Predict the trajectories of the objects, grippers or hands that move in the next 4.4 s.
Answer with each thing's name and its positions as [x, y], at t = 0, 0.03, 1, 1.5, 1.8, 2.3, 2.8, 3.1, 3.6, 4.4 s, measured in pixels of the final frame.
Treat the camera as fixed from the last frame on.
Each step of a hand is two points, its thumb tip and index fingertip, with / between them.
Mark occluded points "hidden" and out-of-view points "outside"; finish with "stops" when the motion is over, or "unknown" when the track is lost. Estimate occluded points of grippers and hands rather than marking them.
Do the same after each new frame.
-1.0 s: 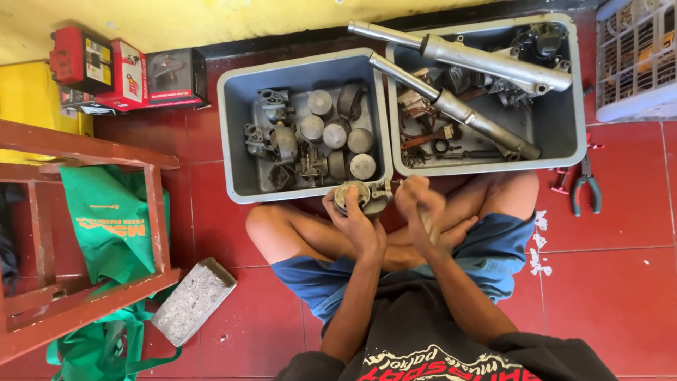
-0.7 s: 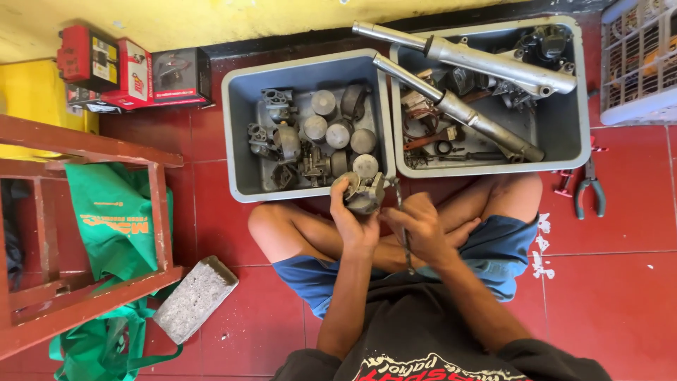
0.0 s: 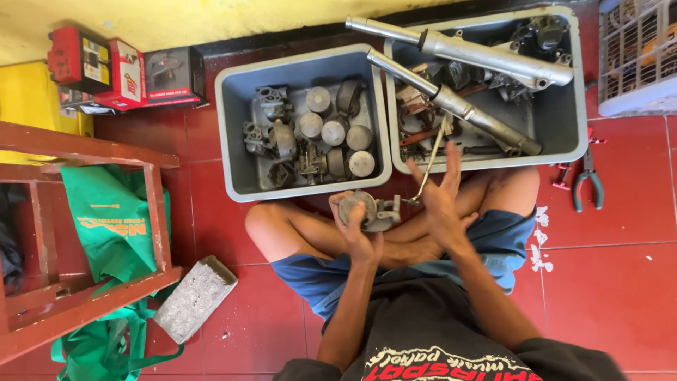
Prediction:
grey metal carburetor: [367, 212] [368, 214] [347, 194] [340, 204] [324, 197] [337, 202] [334, 193] [324, 170] [348, 151] [348, 156]
thin metal socket wrench: [431, 162] [433, 155] [409, 201] [424, 211] [430, 216] [439, 222] hidden hidden hidden hidden
left hand: [360, 200]/[347, 201] [364, 202]/[348, 205] [338, 177]/[329, 180] [328, 190]/[321, 189] [314, 189]/[304, 181] [319, 188]/[328, 187] [315, 185]/[324, 180] [316, 164]/[318, 158] [338, 140]/[344, 139] [337, 142]/[349, 142]
right hand: [414, 187]/[406, 167] [418, 180]/[412, 161] [410, 196]/[403, 202] [451, 190]/[440, 175] [411, 218]/[412, 214] [396, 227]/[397, 210] [459, 142]/[462, 137] [441, 153]/[443, 153] [447, 142]/[454, 146] [452, 137]/[457, 145]

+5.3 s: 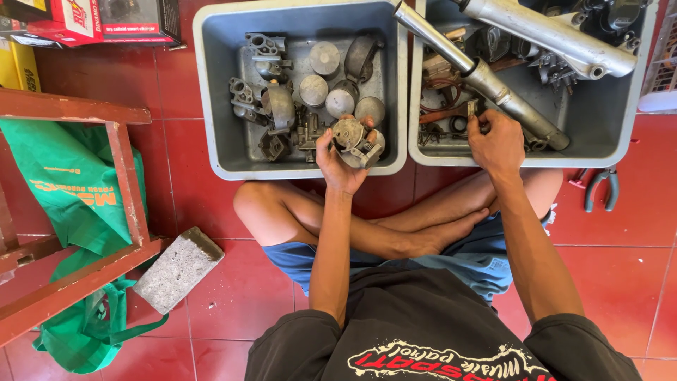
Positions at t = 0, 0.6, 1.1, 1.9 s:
grey metal carburetor: [354, 142] [356, 141] [354, 153] [363, 166]
left hand: [327, 129]/[350, 118] [329, 127]/[349, 118] [323, 126]/[354, 127] [347, 161]/[350, 140]
right hand: [474, 119]/[479, 129] [473, 121]/[477, 128] [473, 119]/[478, 127] [461, 127]/[458, 124]

